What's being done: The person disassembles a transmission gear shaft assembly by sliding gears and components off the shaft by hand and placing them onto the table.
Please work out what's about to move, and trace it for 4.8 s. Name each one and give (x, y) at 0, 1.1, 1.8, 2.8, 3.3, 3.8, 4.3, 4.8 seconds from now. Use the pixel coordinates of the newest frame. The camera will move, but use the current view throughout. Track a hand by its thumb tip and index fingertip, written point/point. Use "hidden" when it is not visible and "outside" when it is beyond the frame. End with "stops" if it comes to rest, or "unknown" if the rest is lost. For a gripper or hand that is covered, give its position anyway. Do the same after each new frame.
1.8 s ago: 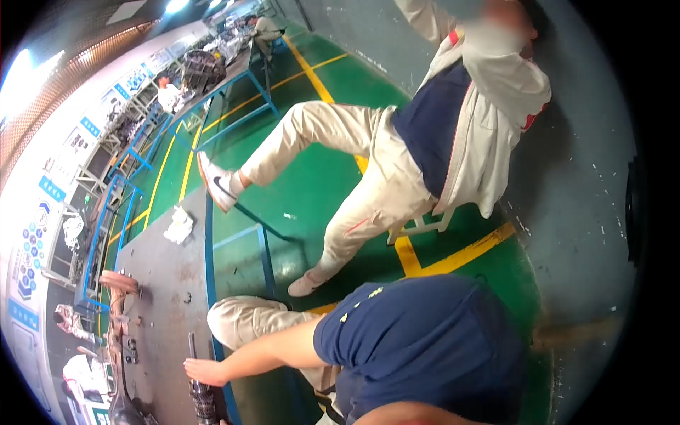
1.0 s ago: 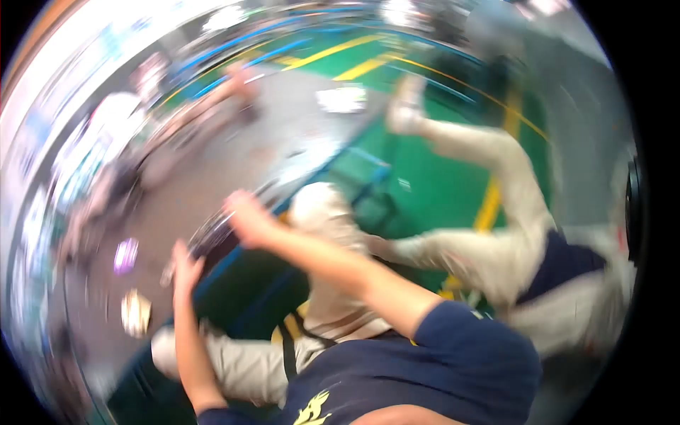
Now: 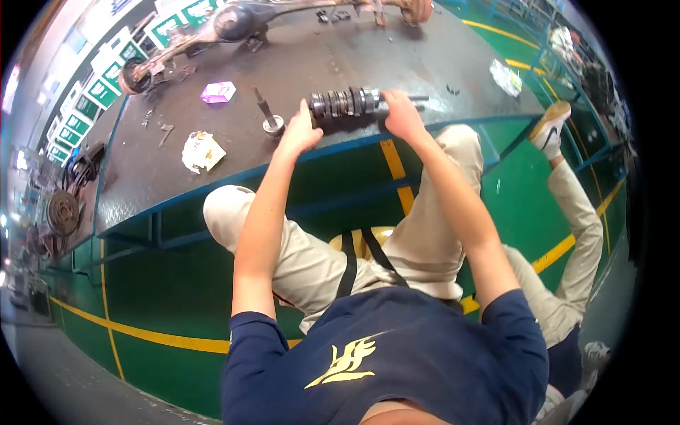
left hand: (315, 129)/(301, 102) (307, 130)/(306, 106) (316, 120)/(307, 91) (317, 136)/(306, 104) (319, 114)/(313, 102) (312, 132)/(305, 105) (303, 128)/(300, 105) unknown

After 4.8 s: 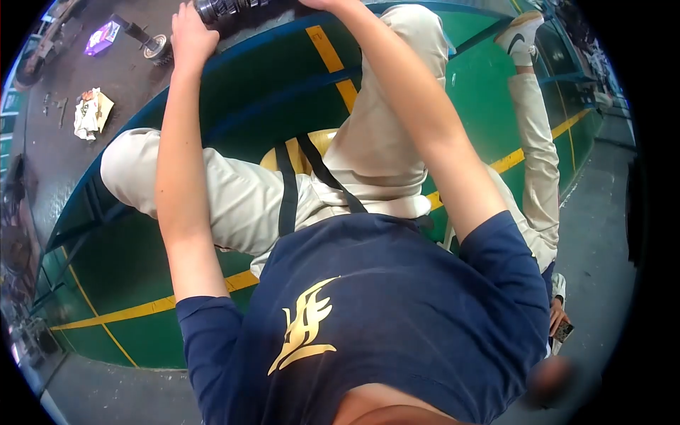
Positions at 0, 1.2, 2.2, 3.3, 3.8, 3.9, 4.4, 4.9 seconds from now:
transmission gear shaft assembly: hidden (226, 1) outside outside outside stops

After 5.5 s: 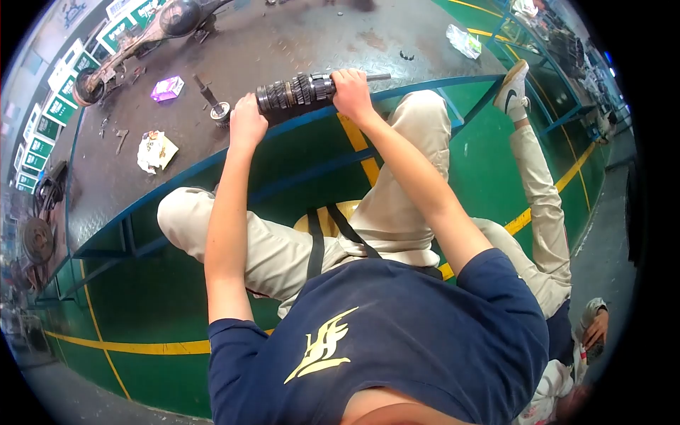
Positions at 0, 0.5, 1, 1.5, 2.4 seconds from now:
right hand: (338, 86)/(335, 81) (341, 89)/(330, 65) (340, 85)/(327, 67) (342, 80)/(324, 61) (340, 85)/(325, 57)

